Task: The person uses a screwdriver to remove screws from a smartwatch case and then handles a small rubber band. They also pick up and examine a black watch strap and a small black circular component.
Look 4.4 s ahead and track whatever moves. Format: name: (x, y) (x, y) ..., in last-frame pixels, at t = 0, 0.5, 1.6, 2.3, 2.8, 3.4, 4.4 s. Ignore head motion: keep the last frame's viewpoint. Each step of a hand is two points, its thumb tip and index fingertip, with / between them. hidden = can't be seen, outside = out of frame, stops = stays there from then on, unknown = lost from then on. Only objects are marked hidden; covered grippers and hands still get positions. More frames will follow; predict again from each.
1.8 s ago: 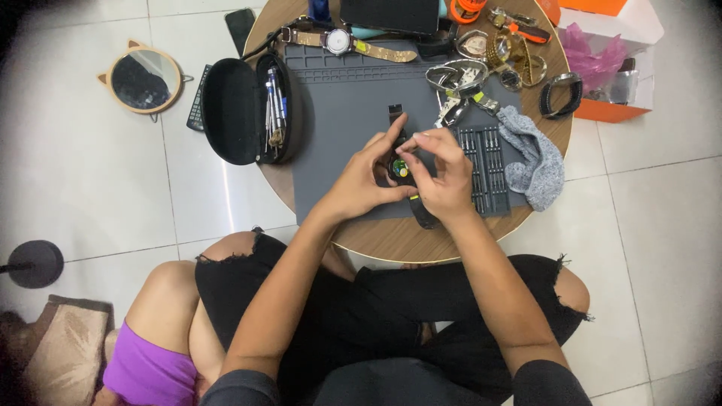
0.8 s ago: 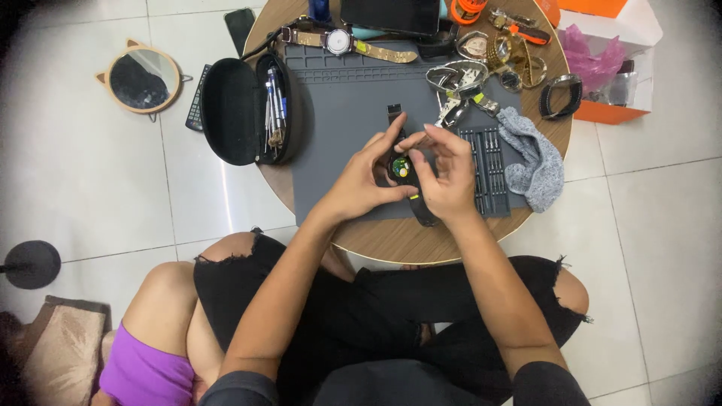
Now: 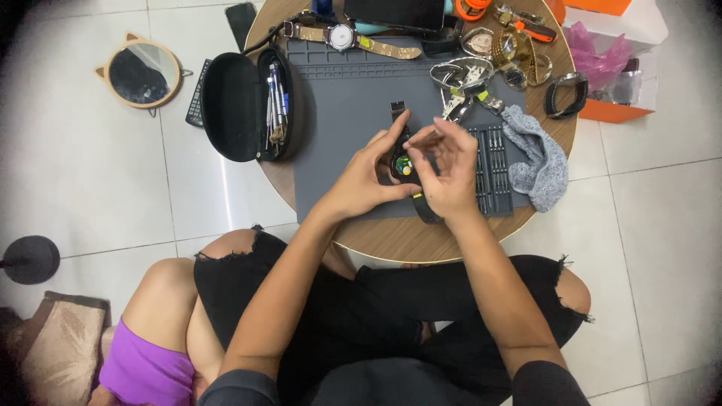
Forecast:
black watch with open back: (404, 166) (405, 166) (386, 190) (387, 180) (379, 184) stops
small silver screwdriver: (423, 138) (435, 130) (395, 89) (411, 73) (434, 76) (440, 73) (385, 95)
left hand: (416, 192)/(404, 116) (417, 191)/(405, 114) (392, 222)/(396, 147) (383, 195)/(385, 177) (337, 125)/(341, 101) (370, 134)/(357, 103) (336, 158)/(337, 153)
right hand: (414, 150)/(442, 118) (421, 146)/(459, 107) (364, 92)/(366, 75) (385, 69)/(378, 63) (420, 70)/(411, 60) (426, 67)/(416, 59) (351, 90)/(345, 73)

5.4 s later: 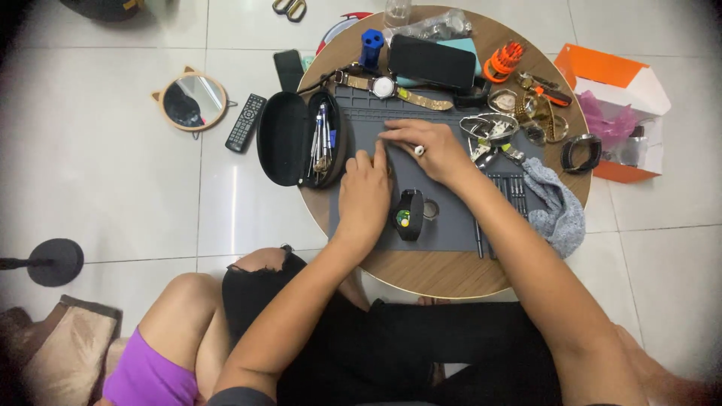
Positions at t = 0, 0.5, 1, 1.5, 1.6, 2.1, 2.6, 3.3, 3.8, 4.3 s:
small silver screwdriver: (414, 148) (410, 149) (407, 153) (406, 145) (409, 139) (440, 116) (447, 160) (395, 154) (398, 159) (487, 174)
pile of orange rubber bands: hidden (381, 172) (383, 175) (380, 174) (379, 174) (379, 180) (376, 175) (361, 205) (366, 205) (367, 203)
left hand: (384, 178)/(377, 146) (375, 187)/(371, 171) (380, 181)/(368, 153) (377, 186)/(369, 162) (375, 188)/(370, 170) (363, 189)/(365, 185) (366, 178)/(366, 171) (356, 211)/(351, 197) (376, 227)/(358, 197) (374, 215)/(369, 204)
right hand: (393, 141)/(381, 136) (395, 138)/(381, 137) (391, 142)/(382, 142) (386, 141)/(384, 143) (387, 136)/(385, 137) (424, 119)/(405, 133) (431, 168)/(424, 164) (390, 180)/(392, 165) (397, 168)/(402, 164) (470, 190)/(470, 180)

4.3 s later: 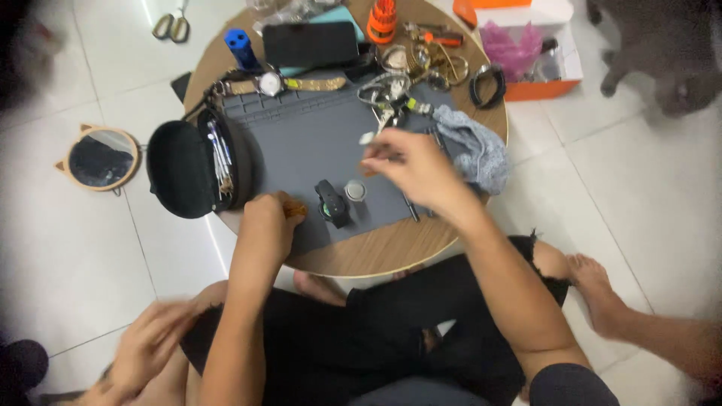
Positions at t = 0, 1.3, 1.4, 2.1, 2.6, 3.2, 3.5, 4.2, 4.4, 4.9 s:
black watch with open back: (332, 204) (332, 204) (332, 204) (332, 204) (332, 204) (332, 204) (332, 204) (331, 204) (332, 209) (303, 215)
small silver screwdriver: (378, 144) (493, 139) (487, 139) (405, 120) (398, 99) (359, 95) (352, 97) (374, 126) (374, 141) (384, 193)
pile of orange rubber bands: (292, 208) hidden hidden (359, 118) (371, 120) (360, 119) stops
white and silver bracelet watch: (386, 116) (386, 116) (386, 116) (386, 116) (402, 145) (399, 148) (398, 150) (389, 147) stops
left hand: (300, 217)/(292, 209) (348, 79)/(333, 73) (355, 109)/(342, 91) (343, 108)/(336, 103) (379, 113)/(375, 108) (293, 118)/(285, 135) (294, 194)/(291, 207) (323, 207)/(312, 181) (313, 200)/(316, 190) (279, 207)/(291, 194)
right hand: (368, 165)/(365, 156) (475, 150)/(476, 150) (466, 150)/(469, 150) (389, 129)/(393, 131) (401, 108)/(410, 98) (365, 105)/(366, 95) (355, 102)/(357, 100) (378, 134)/(379, 124) (376, 152)/(375, 143) (387, 203)/(378, 194)

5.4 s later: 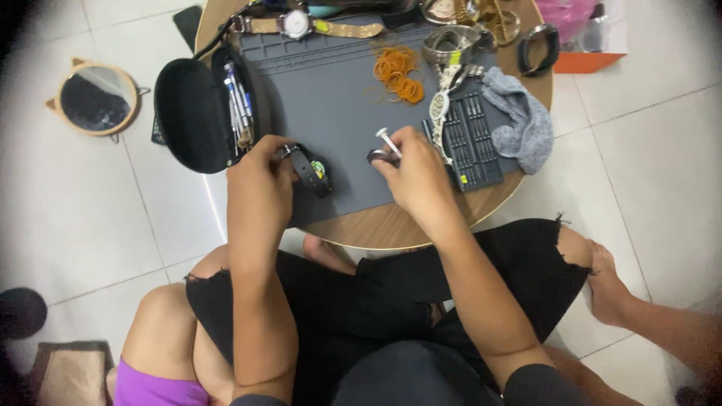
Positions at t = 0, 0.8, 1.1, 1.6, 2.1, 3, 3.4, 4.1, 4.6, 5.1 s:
black watch with open back: (311, 171) (309, 166) (309, 166) (299, 144) (304, 150) stops
small silver screwdriver: (390, 143) (322, 90) (322, 91) (333, 103) (330, 124) stops
round silver watch case back: (378, 157) (308, 113) (292, 103) stops
black round-faced sports watch: (402, 11) (402, 11) (402, 11) (402, 11) (402, 11) (406, 19) outside (421, 224) (461, 186) (443, 194)
left hand: (284, 165)/(298, 145) (267, 159)/(257, 160) (308, 208)/(284, 218) (301, 181)/(289, 184) (350, 237)/(371, 220) (401, 281)/(416, 267) (411, 243)/(416, 236) (407, 162)/(415, 144) (426, 184)/(430, 154) (441, 207)/(431, 185)
right hand: (375, 166)/(390, 151) (315, 103)/(316, 97) (310, 91)/(307, 92) (337, 116)/(335, 108) (560, 10)/(547, 16) (433, 20)/(412, 4) (468, 28)/(470, 12) (414, 266)/(413, 211) (452, 212)/(465, 170) (458, 215)/(456, 178)

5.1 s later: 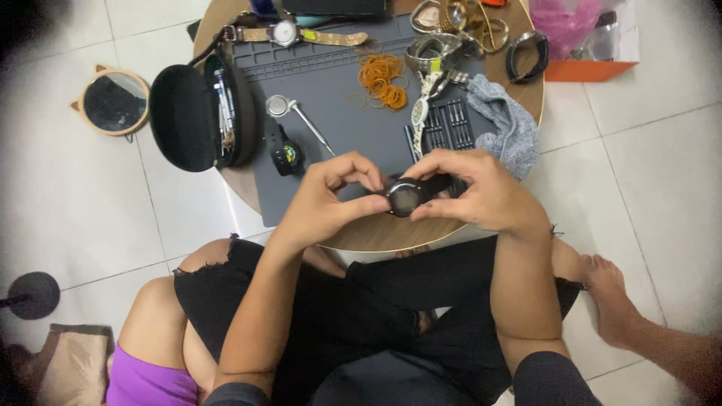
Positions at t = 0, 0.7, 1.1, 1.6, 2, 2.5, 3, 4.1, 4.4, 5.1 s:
black round-faced sports watch: (406, 196) (395, 147) (407, 148) (403, 169) (444, 145) (484, 186) (472, 219) (533, 111) (458, 136) (403, 171)
single orange rubber band: (359, 99) (359, 99) (359, 99) (359, 99) (359, 99) (359, 99) (359, 99) hidden hidden (379, 146)
left hand: (392, 207)/(385, 185) (361, 162)/(365, 131) (403, 194)/(400, 156) (389, 179)/(384, 163) (410, 201)/(406, 189) (474, 221)/(464, 167) (456, 238)/(452, 202) (363, 131)/(369, 116) (353, 108)/(343, 92) (378, 145)/(365, 130)
right hand: (409, 215)/(407, 179) (397, 190)/(402, 174) (394, 183)/(424, 121) (398, 191)/(396, 129) (434, 145)/(417, 125) (459, 203)/(469, 138) (485, 233)/(456, 205) (538, 122)/(533, 112) (468, 142)/(453, 123) (399, 187)/(405, 96)

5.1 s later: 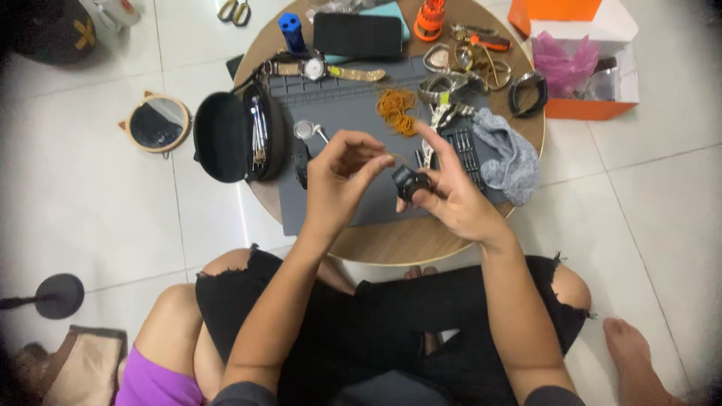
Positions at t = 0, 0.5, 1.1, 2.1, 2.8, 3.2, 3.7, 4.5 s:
black round-faced sports watch: (412, 183) (421, 174) (472, 180) (425, 213) (465, 165) (457, 187) (432, 207) (458, 204)
single orange rubber band: (391, 159) (393, 171) (419, 190) hidden (425, 189) (415, 204) (421, 207) (430, 213)
left hand: (390, 158)/(380, 145) (393, 170)/(371, 173) (401, 157)/(372, 189) (418, 231)/(430, 208) (401, 196)/(389, 216) (396, 191)/(391, 205) (430, 216)/(436, 217) (416, 187)/(411, 215)
right hand: (407, 195)/(415, 119) (417, 181)/(413, 163) (484, 191)/(468, 176) (415, 216)/(417, 210) (465, 174)/(469, 168) (460, 197)/(463, 188) (422, 221)/(425, 206) (469, 216)/(466, 211)

